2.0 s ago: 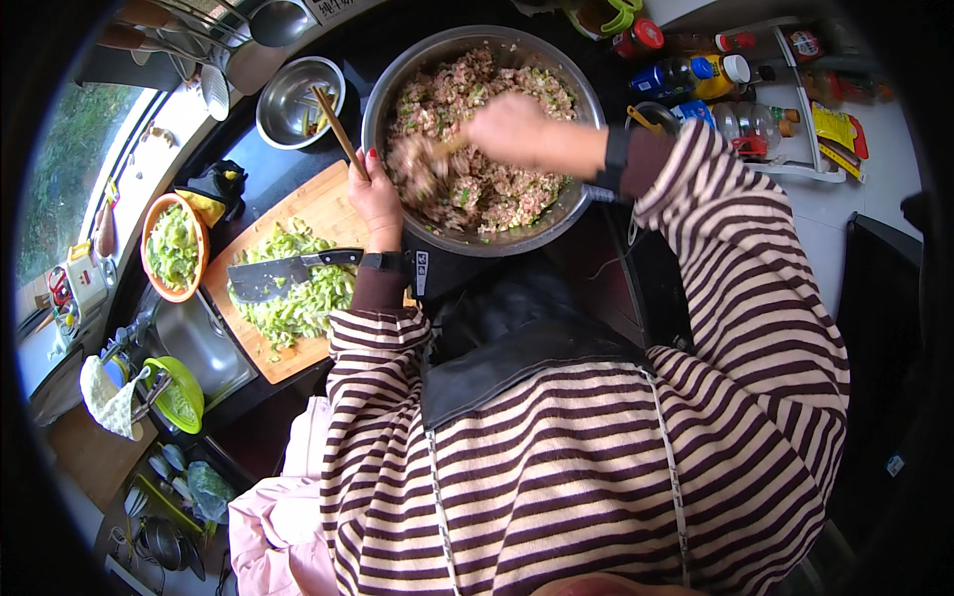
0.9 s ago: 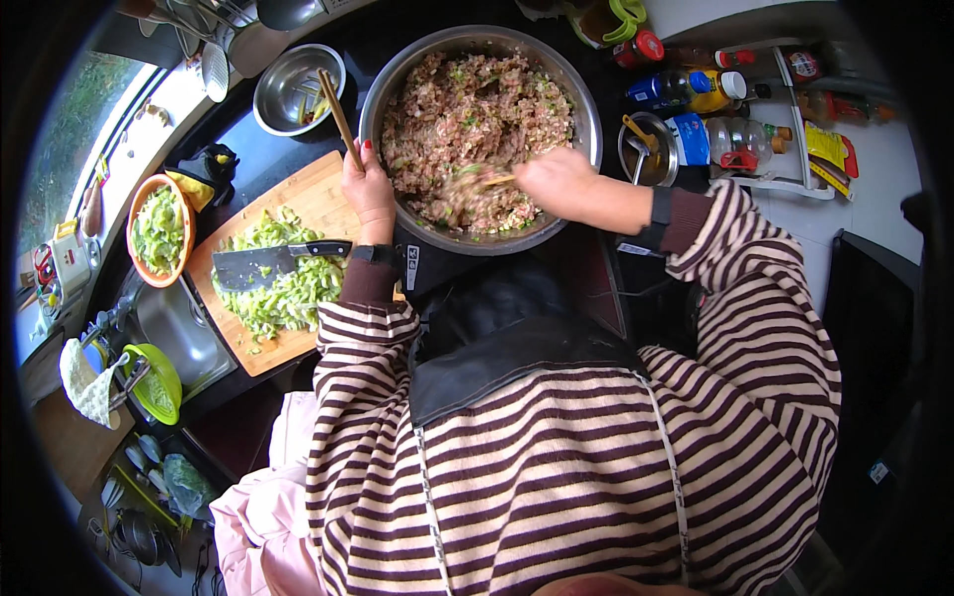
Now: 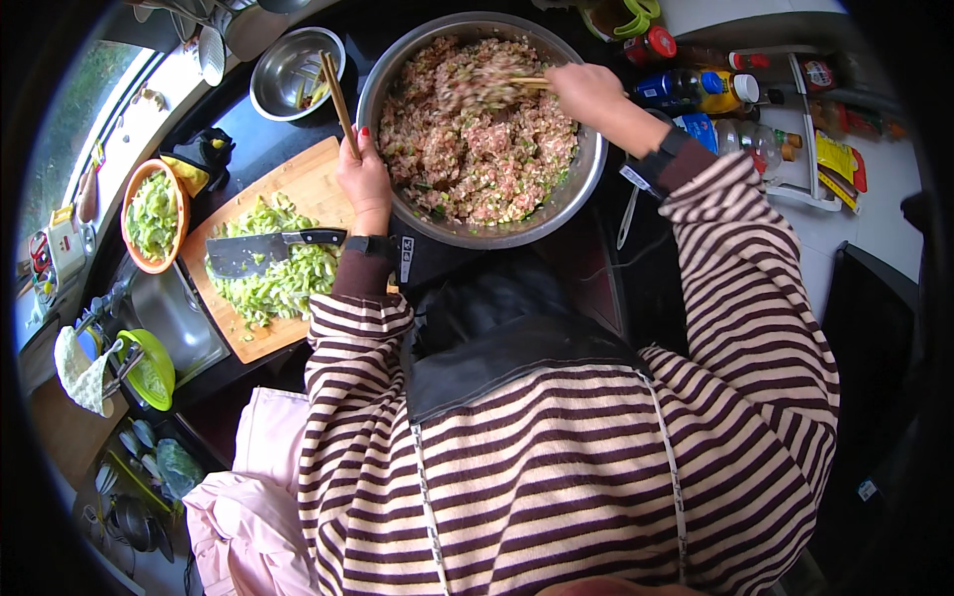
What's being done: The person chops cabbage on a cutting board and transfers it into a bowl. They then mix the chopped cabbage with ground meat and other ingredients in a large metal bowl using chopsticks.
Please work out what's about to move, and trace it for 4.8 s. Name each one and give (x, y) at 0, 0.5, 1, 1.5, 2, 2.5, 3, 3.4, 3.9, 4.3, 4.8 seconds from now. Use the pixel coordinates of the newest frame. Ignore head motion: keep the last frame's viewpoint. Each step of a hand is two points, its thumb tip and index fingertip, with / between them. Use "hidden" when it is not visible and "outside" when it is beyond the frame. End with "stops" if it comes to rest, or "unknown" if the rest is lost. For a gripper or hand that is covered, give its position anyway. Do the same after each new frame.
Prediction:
wooden chopsticks: (522, 82) (484, 66) (487, 149) (457, 39) (560, 172) (509, 95) (477, 176) (552, 94) (513, 78) (465, 155) (527, 180)
right hand: (561, 98)/(558, 97) (530, 78)/(531, 79) (532, 141)/(527, 142) (488, 25)/(498, 23) (578, 187)/(581, 191) (539, 114)/(532, 112) (522, 181)/(514, 181) (583, 116)/(578, 112) (550, 98)/(544, 93) (510, 159)/(507, 159) (567, 184)/(561, 183)

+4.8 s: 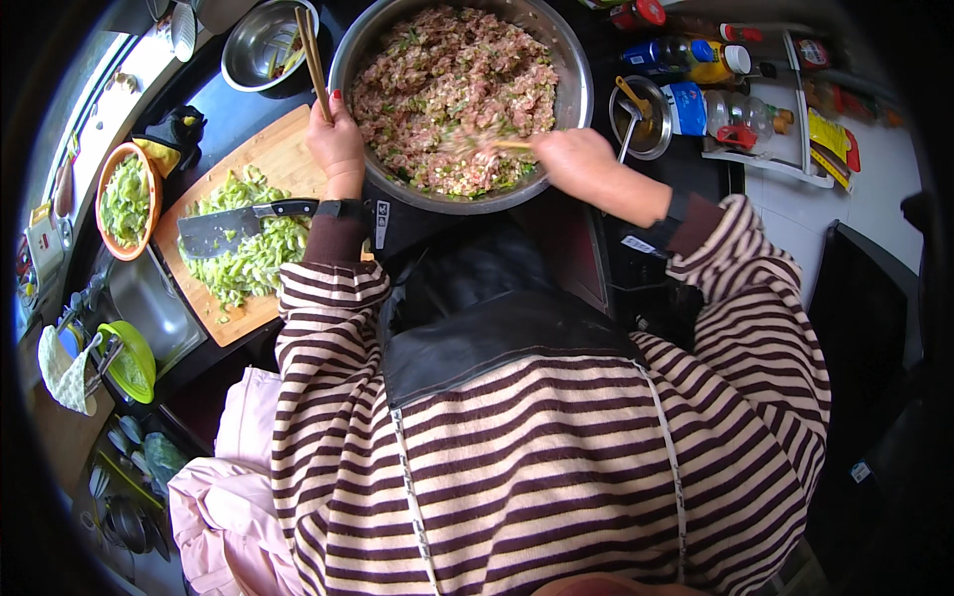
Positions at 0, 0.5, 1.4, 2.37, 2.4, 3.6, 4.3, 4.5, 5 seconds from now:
wooden chopsticks: (507, 145) (544, 73) (472, 96) (558, 92) (558, 107) (539, 79) (562, 90) (501, 158) (548, 89)
right hand: (550, 148)/(543, 148) (576, 93)/(569, 89) (519, 105)/(510, 103) (584, 100)/(575, 95) (590, 115)/(582, 111) (567, 95)/(560, 92) (590, 105)/(588, 103) (536, 164)/(536, 164) (575, 107)/(574, 107)

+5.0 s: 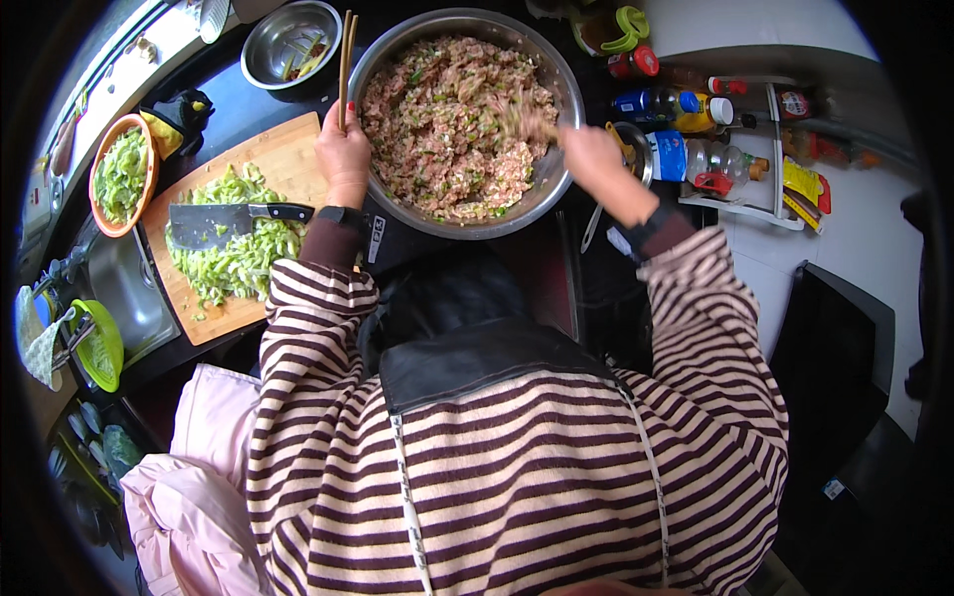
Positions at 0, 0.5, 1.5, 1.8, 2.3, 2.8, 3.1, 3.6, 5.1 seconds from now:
wooden chopsticks: (543, 128) (482, 80) (501, 191) (475, 182) (439, 165) (528, 138) (485, 192) (473, 186) (469, 196)
right hand: (566, 147)/(565, 147) (512, 96)/(508, 95) (535, 200)/(535, 197) (501, 190)/(505, 185) (473, 181)/(469, 175) (548, 153)/(550, 150) (505, 198)/(496, 191) (495, 198)/(487, 191) (493, 205)/(482, 196)

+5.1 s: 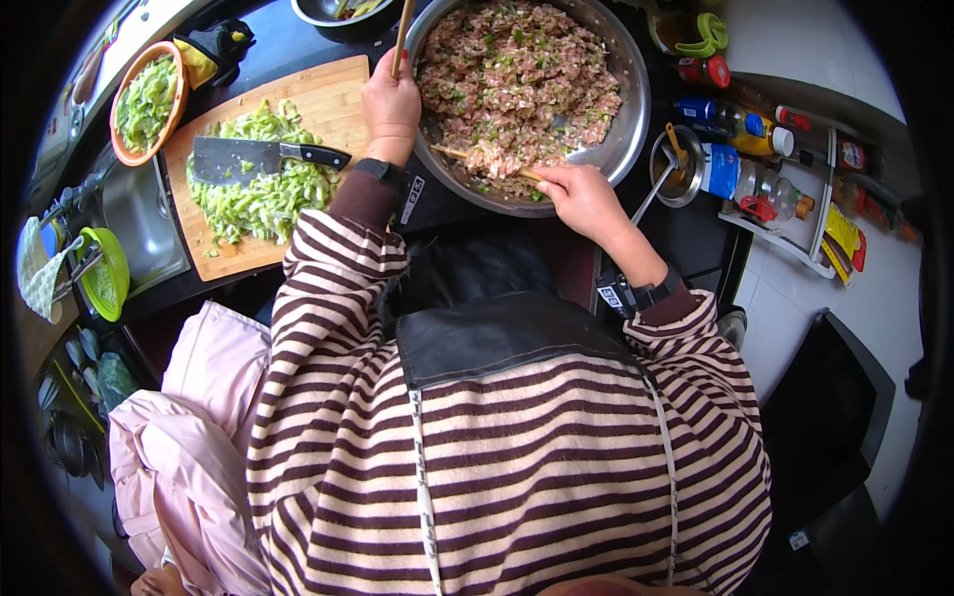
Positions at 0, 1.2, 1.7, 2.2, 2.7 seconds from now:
wooden chopsticks: (517, 170) (514, 160) (496, 98) (524, 152) (561, 162)
right hand: (542, 184)/(531, 172) (532, 171)/(525, 165) (539, 113)/(541, 112) (557, 162)/(557, 157) (591, 172)/(593, 171)

